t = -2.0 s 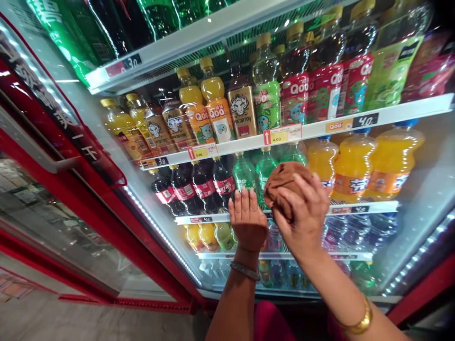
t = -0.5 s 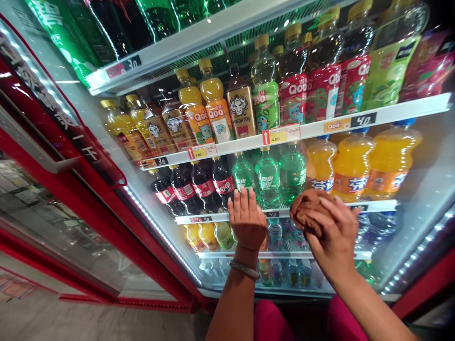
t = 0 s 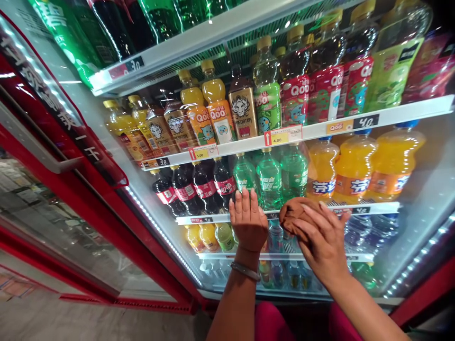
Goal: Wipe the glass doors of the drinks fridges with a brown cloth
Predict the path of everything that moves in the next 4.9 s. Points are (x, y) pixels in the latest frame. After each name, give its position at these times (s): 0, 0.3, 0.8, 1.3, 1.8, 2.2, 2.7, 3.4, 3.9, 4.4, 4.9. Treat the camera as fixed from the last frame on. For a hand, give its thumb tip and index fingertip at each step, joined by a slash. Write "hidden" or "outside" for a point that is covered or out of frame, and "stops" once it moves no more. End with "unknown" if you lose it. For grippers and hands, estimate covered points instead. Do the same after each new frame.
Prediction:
brown cloth: (297, 217) (284, 200) (288, 189) (301, 196) (310, 200) (290, 221) (280, 214) (290, 223) (283, 209) (275, 206) (298, 190)
right hand: (296, 227)/(292, 221) (283, 215)/(278, 207) (285, 207)/(283, 193) (298, 210)/(297, 198) (305, 214)/(307, 202) (294, 231)/(287, 223) (285, 228)/(277, 220) (293, 233)/(285, 226) (277, 225)/(276, 214) (274, 219)/(270, 211) (291, 206)/(294, 192)

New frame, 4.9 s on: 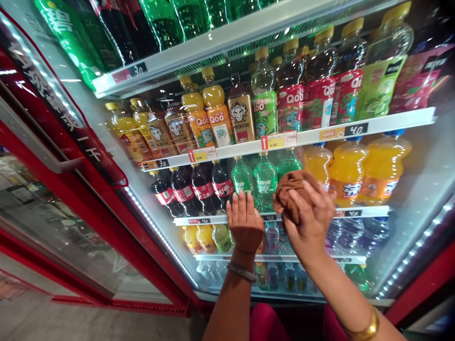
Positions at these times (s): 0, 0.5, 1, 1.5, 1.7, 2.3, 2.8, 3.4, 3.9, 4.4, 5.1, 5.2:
brown cloth: (293, 193) (309, 205) (297, 214) (275, 222) (294, 204) (303, 207) (293, 216) (294, 214) (285, 220) (283, 224) (305, 198) (301, 195)
right hand: (286, 209)/(288, 195) (306, 219)/(304, 207) (297, 227)/(288, 218) (280, 236)/(270, 228) (293, 220)/(285, 210) (301, 222)/(296, 211) (294, 229)/(286, 219) (295, 229)/(287, 219) (289, 232)/(280, 221) (289, 235)/(279, 228) (305, 215)/(301, 202) (302, 211)/(298, 199)

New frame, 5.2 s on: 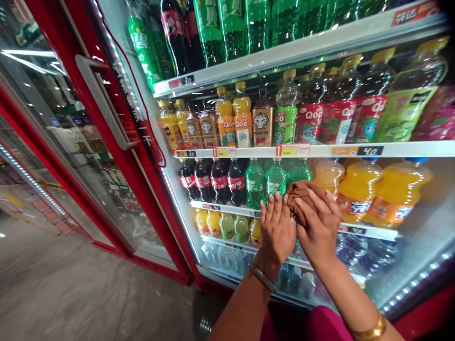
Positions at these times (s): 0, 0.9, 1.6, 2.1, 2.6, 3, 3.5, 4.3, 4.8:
brown cloth: (302, 200) (380, 215) outside outside outside outside outside (352, 50) (322, 80)
left hand: (282, 216)/(280, 196) (309, 217)/(312, 196) (344, 186)/(359, 158) (413, 66)/outside (418, 64)/outside (415, 65)/outside (416, 64)/(426, 6) (295, 79)/(304, 28) (295, 80)/(302, 31)
right hand: (300, 214)/(298, 203) (371, 229)/(376, 214) (431, 167)/outside (454, 64)/outside outside outside (441, 38)/(449, 10) (335, 65)/(334, 49) (309, 96)/(307, 83)

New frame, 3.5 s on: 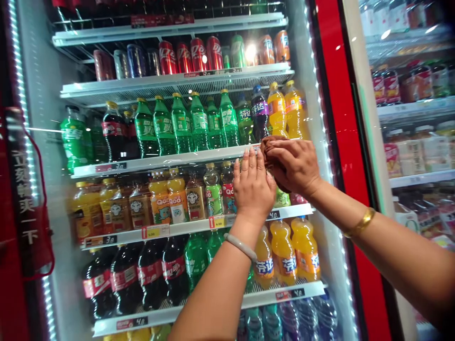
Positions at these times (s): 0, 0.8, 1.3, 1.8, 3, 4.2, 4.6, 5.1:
brown cloth: (273, 153) (233, 167) (223, 180) (220, 176) hidden (188, 151) (170, 179) (170, 148)
left hand: (265, 174)/(258, 152) (208, 177)/(206, 154) (208, 178)/(205, 154) (207, 178)/(206, 155) (207, 178)/(205, 155) (156, 188)/(152, 162) (153, 188)/(151, 162) (148, 190)/(154, 165)
right hand: (268, 165)/(265, 155) (227, 173)/(224, 165) (217, 189)/(215, 180) (216, 185)/(214, 175) unknown

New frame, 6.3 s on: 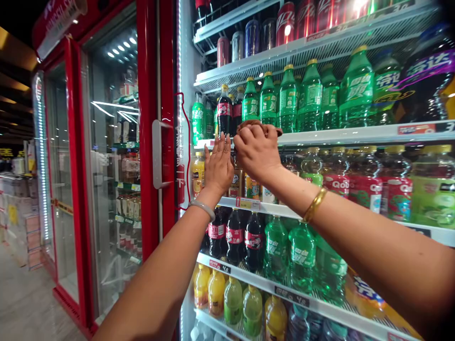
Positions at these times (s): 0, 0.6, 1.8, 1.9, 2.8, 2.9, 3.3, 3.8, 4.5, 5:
brown cloth: (255, 134) (255, 133) (253, 130) (243, 146) (278, 139) (281, 146) (286, 138) (274, 130) (322, 142) (331, 141)
left hand: (232, 157)/(231, 136) (226, 157)/(224, 136) stops
right hand: (239, 148)/(235, 143) (243, 139)/(240, 134) (236, 147)/(230, 139) (231, 160)/(224, 152) (269, 153)/(263, 127) (285, 148)/(275, 119) (305, 141)/(301, 114) (303, 145)/(301, 118) (349, 141)/(347, 112) (357, 148)/(371, 118)

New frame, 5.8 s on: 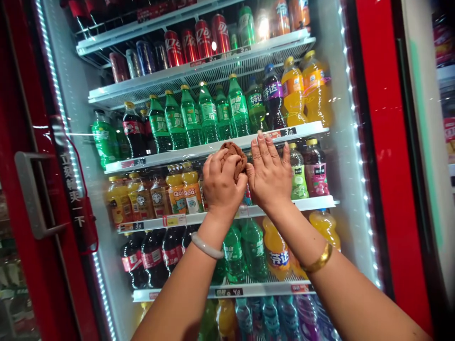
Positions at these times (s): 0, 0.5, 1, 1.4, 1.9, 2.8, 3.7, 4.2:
brown cloth: (232, 159) (230, 161) (243, 200) (238, 162) (243, 192) (277, 165) (310, 172) (338, 130)
left hand: (238, 170)/(240, 158) (234, 175)/(237, 163) (245, 215)/(251, 203) (242, 175)/(245, 162) (248, 209)/(250, 195) (286, 185)/(288, 168) (319, 192)/(327, 178) (348, 142)/(353, 132)
right hand: (249, 165)/(252, 139) (248, 167)/(252, 140) (249, 167)/(251, 140) (252, 165)/(253, 139) (254, 168)/(253, 141) (289, 159)/(289, 133) (324, 160)/(315, 137) (357, 147)/(356, 118)

